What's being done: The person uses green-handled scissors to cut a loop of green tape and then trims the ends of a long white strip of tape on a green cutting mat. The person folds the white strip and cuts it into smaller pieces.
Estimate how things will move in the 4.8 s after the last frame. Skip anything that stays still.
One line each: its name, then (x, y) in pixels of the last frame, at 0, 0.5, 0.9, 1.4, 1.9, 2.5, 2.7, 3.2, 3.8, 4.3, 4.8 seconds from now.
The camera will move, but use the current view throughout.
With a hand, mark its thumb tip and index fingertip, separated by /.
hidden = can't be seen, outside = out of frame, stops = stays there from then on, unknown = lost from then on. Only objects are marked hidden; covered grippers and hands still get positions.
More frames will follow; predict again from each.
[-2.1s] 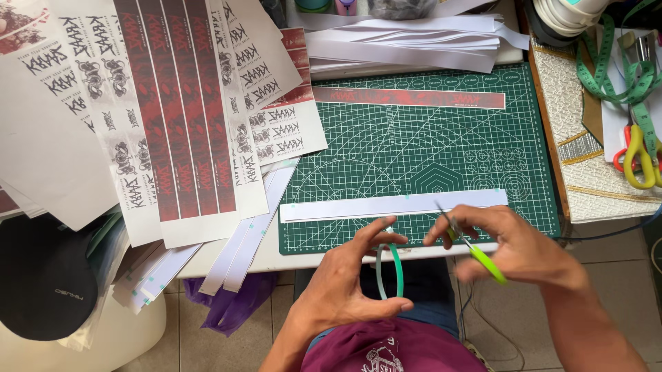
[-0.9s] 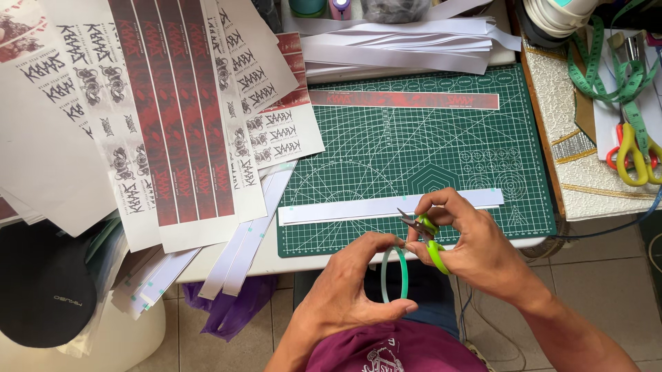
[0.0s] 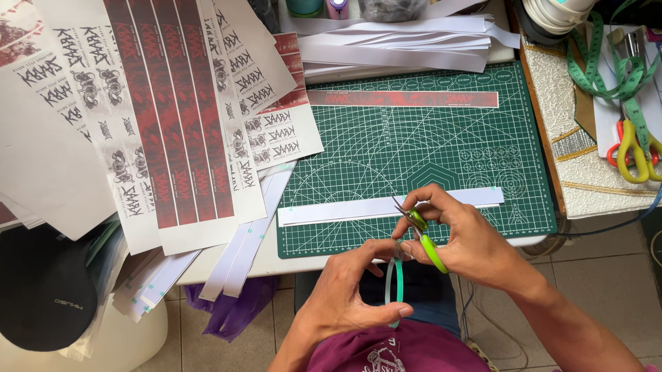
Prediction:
green-handled scissors: (420, 229) (458, 260) (453, 266) (452, 264) (448, 268) (448, 270) (447, 269) (450, 160) (445, 134) stops
green tape roll: (395, 289) (387, 287) (388, 286) (389, 285) (392, 286) (396, 289) (395, 290) (387, 288) (394, 274) (386, 242) (383, 164)
left hand: (409, 314)/(403, 246) (393, 303)/(390, 241) (393, 301)/(390, 234) (397, 300)/(391, 230) (401, 309)/(399, 238) (405, 318)/(404, 242) (404, 318)/(403, 241) (397, 312)/(373, 216) (411, 298)/(366, 198) (408, 253)/(400, 183) (402, 177)/(413, 113)
right hand: (402, 251)/(402, 212) (442, 287)/(425, 255) (451, 300)/(432, 273) (451, 298)/(432, 271) (454, 304)/(434, 277) (456, 304)/(431, 273) (453, 299)/(427, 270) (453, 174)/(461, 161) (415, 221)/(418, 212) (432, 229)/(443, 219) (435, 223)/(443, 218)

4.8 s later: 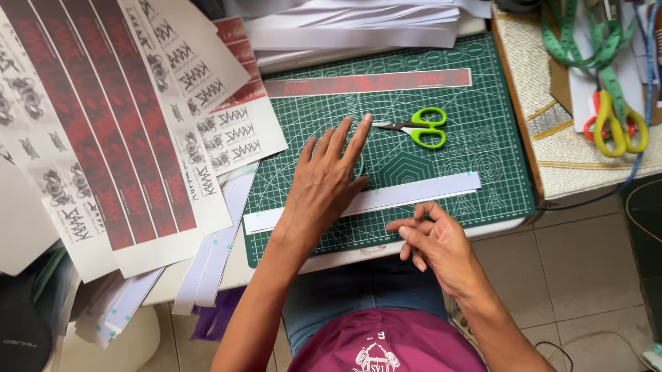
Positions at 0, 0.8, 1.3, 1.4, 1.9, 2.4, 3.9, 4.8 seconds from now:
green tape roll: (350, 163) (339, 154) stops
long white strip: (366, 202) (366, 202) (376, 191) (376, 192) (376, 189) (378, 188) (365, 192) (365, 192)
left hand: (366, 182)/(368, 116) (360, 187)/(355, 147) (365, 182)/(357, 144) (365, 182)/(356, 146) (368, 184)/(358, 149) (364, 179)/(359, 150) (380, 222)/(389, 180) (463, 186)/(481, 170)
right hand: (405, 229)/(414, 222) (396, 200)/(404, 195) (398, 197)/(403, 194) (399, 197)/(403, 195) (397, 212)/(392, 199) (390, 216)/(374, 190) (418, 201)/(417, 187) (513, 201)/(518, 194)

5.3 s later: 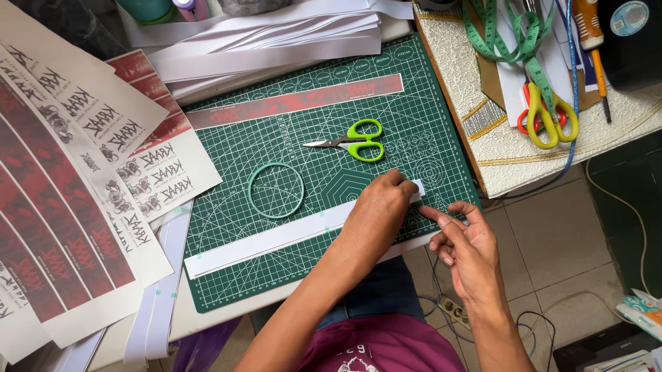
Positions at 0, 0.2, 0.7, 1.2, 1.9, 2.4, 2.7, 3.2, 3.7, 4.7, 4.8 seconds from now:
green tape roll: (276, 190) (276, 190) (276, 190) (276, 190) (276, 190) (276, 190) (276, 190) (281, 181) (287, 199) (317, 226) (318, 226)
long white strip: (306, 228) (305, 228) (304, 226) (301, 225) (299, 224) (297, 234) (296, 240) stops
left hand: (399, 204)/(414, 192) (405, 198)/(413, 189) (416, 190)/(408, 187) (411, 189)/(403, 186) (407, 186)/(403, 185) (406, 196)/(403, 195) (414, 217)/(403, 212) (291, 230)/(276, 219) (258, 288)/(257, 272) (296, 298)/(299, 287) (298, 298)/(300, 286)
right hand: (445, 218)/(450, 208) (445, 217)/(450, 207) (442, 213)/(447, 203) (433, 216)/(428, 199) (426, 217)/(416, 195) (438, 221)/(429, 197) (407, 176)/(402, 160) (352, 172)/(334, 143) (324, 204)/(317, 175) (311, 273)/(297, 263) (312, 273)/(298, 263)

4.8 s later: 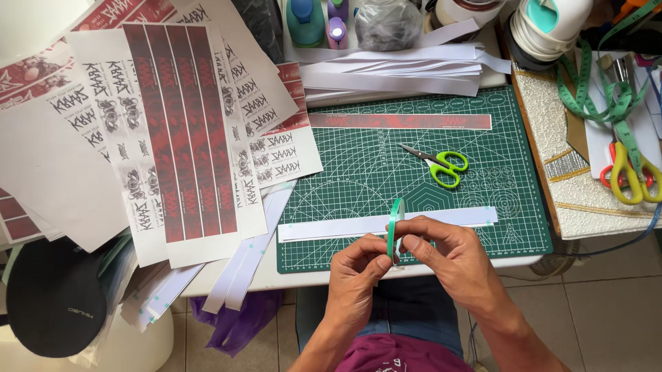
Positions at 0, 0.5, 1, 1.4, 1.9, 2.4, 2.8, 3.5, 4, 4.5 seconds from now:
green tape roll: (395, 227) (379, 224) (371, 229) (374, 223) (375, 230) (370, 239) (373, 234) (391, 291) (406, 328) (388, 338)
left hand: (391, 260)/(393, 252) (394, 260)/(387, 250) (381, 253)/(380, 246) (382, 258)/(381, 249) (387, 262)/(385, 252) (377, 258)/(382, 247) (381, 262)/(382, 252) (386, 320)/(379, 276) (401, 351)/(397, 288) (393, 353)/(398, 299)
right hand: (407, 242)/(393, 234) (406, 250)/(393, 244) (404, 259)/(393, 248) (405, 257)/(396, 242) (399, 257)/(398, 235) (407, 253)/(401, 242) (404, 253)/(406, 237) (408, 297)/(408, 281) (407, 304)/(407, 291) (405, 302)/(406, 292)

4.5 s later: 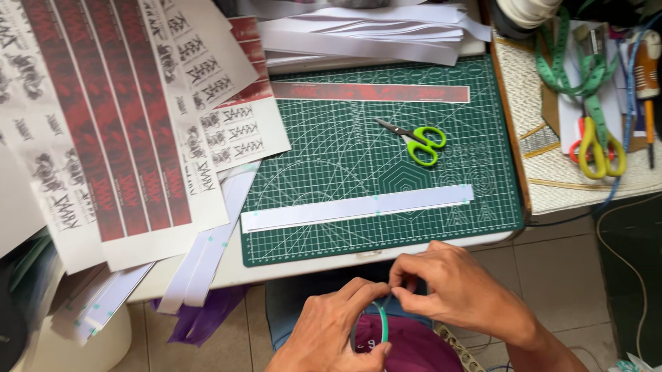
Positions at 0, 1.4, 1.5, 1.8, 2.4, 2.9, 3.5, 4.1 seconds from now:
green-handled scissors: (416, 139) (399, 262) (398, 279) (394, 282) (397, 284) (395, 284) (410, 213) (410, 133)
green tape roll: (372, 325) (303, 313) (305, 311) (312, 320) (322, 325) (323, 326) (315, 303) (321, 250)
left hand: (386, 349)/(387, 290) (303, 324)/(305, 258) (305, 324)/(308, 257) (313, 335)/(319, 263) (324, 344)/(333, 273) (324, 343)/(332, 273) (324, 329)/(315, 247) (340, 262)/(299, 210)
right hand: (396, 295)/(396, 283) (400, 284)/(374, 252) (401, 311)/(369, 274) (401, 322)/(364, 286) (405, 322)/(366, 283) (403, 322)/(367, 283) (393, 228)/(389, 209) (362, 249)/(352, 243)

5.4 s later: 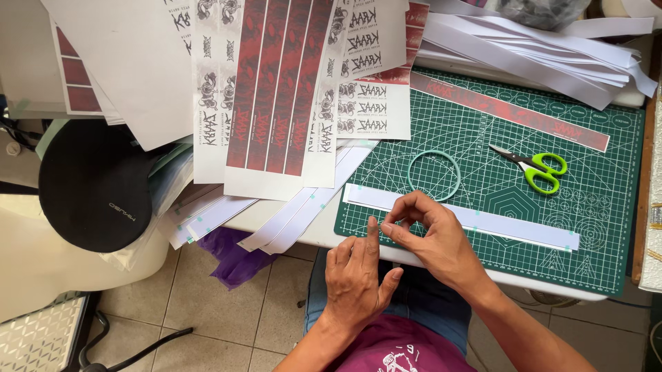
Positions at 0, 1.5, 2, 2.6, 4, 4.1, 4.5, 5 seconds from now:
long white strip: (461, 217) (461, 217) (461, 217) (461, 217) (459, 214) (460, 214) (455, 216) (433, 220)
left hand: (403, 266)/(369, 219) (343, 230)/(353, 214) (340, 224)/(349, 207) (339, 222)/(350, 206) (338, 182)/(337, 173) (339, 183)/(338, 173) (336, 190)/(338, 180) (334, 208)/(333, 196)
right hand: (385, 228)/(390, 218) (394, 174)/(392, 162) (352, 189)/(348, 171) (349, 185)/(345, 164) (345, 189)/(347, 182) (348, 189)/(350, 185) (356, 196)/(343, 182) (350, 202)/(355, 206)

